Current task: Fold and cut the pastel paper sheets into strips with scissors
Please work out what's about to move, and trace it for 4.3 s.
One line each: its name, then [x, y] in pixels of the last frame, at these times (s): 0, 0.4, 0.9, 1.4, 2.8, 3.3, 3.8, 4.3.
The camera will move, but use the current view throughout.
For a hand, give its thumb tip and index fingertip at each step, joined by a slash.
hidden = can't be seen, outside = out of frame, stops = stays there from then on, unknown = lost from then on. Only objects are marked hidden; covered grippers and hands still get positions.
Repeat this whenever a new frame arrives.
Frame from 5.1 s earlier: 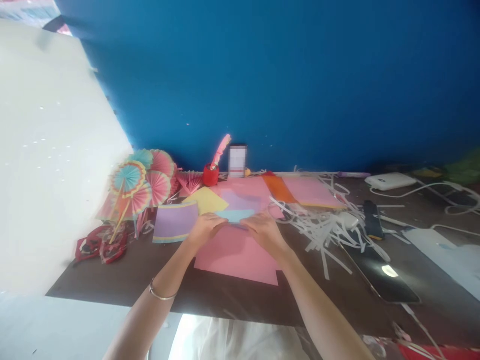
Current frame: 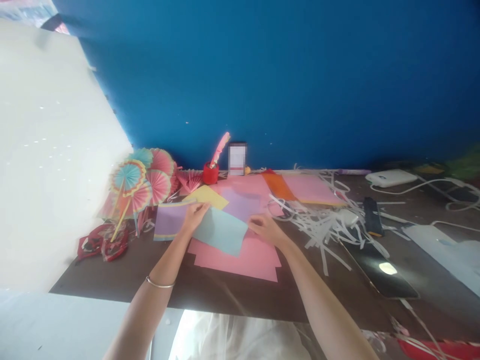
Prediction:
light blue paper sheet: [221, 231] [226, 231] [226, 236] [225, 237] [227, 236] [222, 234] [230, 206] [228, 206]
left hand: [206, 201]/[204, 210] [214, 204]/[218, 209] [219, 211]/[219, 206] [216, 207]/[216, 208] [213, 205]/[213, 209] [204, 199]/[216, 203] [221, 211]/[209, 195] [222, 216]/[222, 207]
right hand: [251, 224]/[256, 231] [245, 217]/[244, 209] [244, 217]/[240, 218] [243, 221]/[238, 222] [246, 211]/[243, 213] [244, 215]/[242, 214] [255, 205]/[253, 207] [283, 207]/[281, 203]

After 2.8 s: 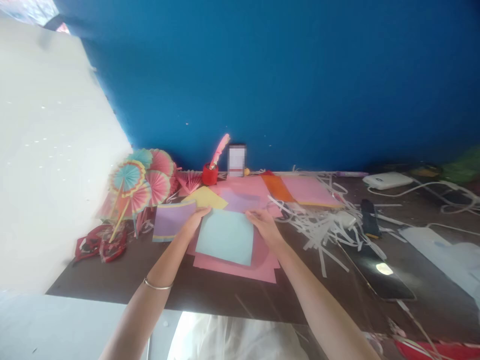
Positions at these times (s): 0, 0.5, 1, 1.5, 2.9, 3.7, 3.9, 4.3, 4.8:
light blue paper sheet: [226, 237] [221, 235] [230, 207] [227, 207] [226, 209] [216, 197] [213, 196] [216, 198] [218, 197]
dark-handled scissors: hidden hidden hidden hidden [281, 208] [267, 215] [262, 221] stops
left hand: [212, 206]/[213, 210] [203, 200]/[216, 204] [220, 212]/[208, 195] [221, 217]/[221, 208] [220, 219]/[221, 208] [214, 209]/[209, 200] [211, 207]/[206, 198] [215, 209]/[209, 199] [217, 209]/[212, 200]
right hand: [245, 212]/[243, 214] [243, 216]/[241, 215] [254, 206]/[252, 208] [281, 208]/[279, 205] [286, 213]/[286, 213] [266, 207]/[262, 218] [257, 216]/[262, 232] [254, 216]/[259, 233] [256, 213]/[258, 230]

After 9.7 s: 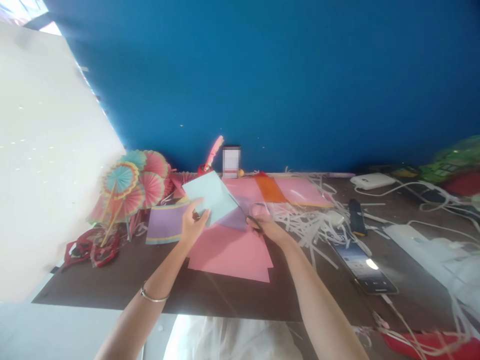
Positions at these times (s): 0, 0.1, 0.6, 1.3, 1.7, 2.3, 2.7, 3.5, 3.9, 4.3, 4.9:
light blue paper sheet: [211, 198] [211, 198] [213, 199] [212, 199] [212, 199] [219, 202] [220, 202] [220, 202] [220, 202] [219, 202] [216, 205]
left hand: [209, 210]/[203, 199] [209, 210]/[204, 199] [211, 211]/[206, 201] [211, 211]/[205, 201] [211, 211]/[206, 200] [216, 215]/[211, 204] [216, 215]/[212, 205] [216, 215]/[212, 204] [216, 215]/[212, 204] [216, 214]/[211, 204] [206, 207]/[206, 199]

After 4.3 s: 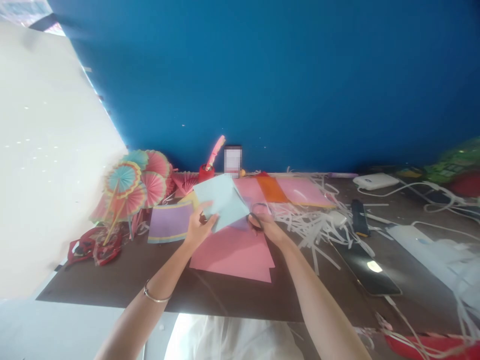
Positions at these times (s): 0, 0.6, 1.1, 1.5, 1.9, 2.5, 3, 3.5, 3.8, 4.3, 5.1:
light blue paper sheet: [221, 202] [218, 205] [223, 209] [223, 209] [223, 210] [225, 211] [227, 212] [228, 213] [229, 214] [229, 215] [231, 218]
left hand: [218, 214]/[213, 204] [208, 207]/[208, 199] [216, 214]/[212, 204] [215, 213]/[213, 203] [217, 214]/[214, 204] [218, 215]/[216, 205] [220, 216]/[217, 206] [220, 217]/[218, 208] [221, 218]/[220, 209] stops

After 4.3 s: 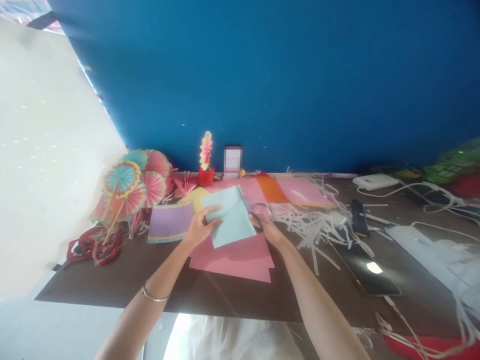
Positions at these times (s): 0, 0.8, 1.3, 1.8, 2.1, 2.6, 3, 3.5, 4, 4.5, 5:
light blue paper sheet: [229, 215] [231, 218] [231, 220] [231, 220] [230, 220] [230, 220] [229, 219] [213, 206] stops
left hand: [221, 219]/[220, 209] [222, 220]/[221, 210] [223, 222]/[223, 212] [223, 222]/[223, 212] [222, 221]/[223, 212] [222, 221]/[223, 211] [221, 220]/[222, 211] [208, 210]/[207, 202] stops
right hand: [249, 214]/[245, 225] [249, 214]/[249, 226] [251, 213]/[245, 221] [250, 213]/[250, 227] [249, 213]/[249, 226] [248, 214]/[246, 225] [248, 214]/[248, 225] [253, 210]/[253, 224] [248, 217]/[251, 234] stops

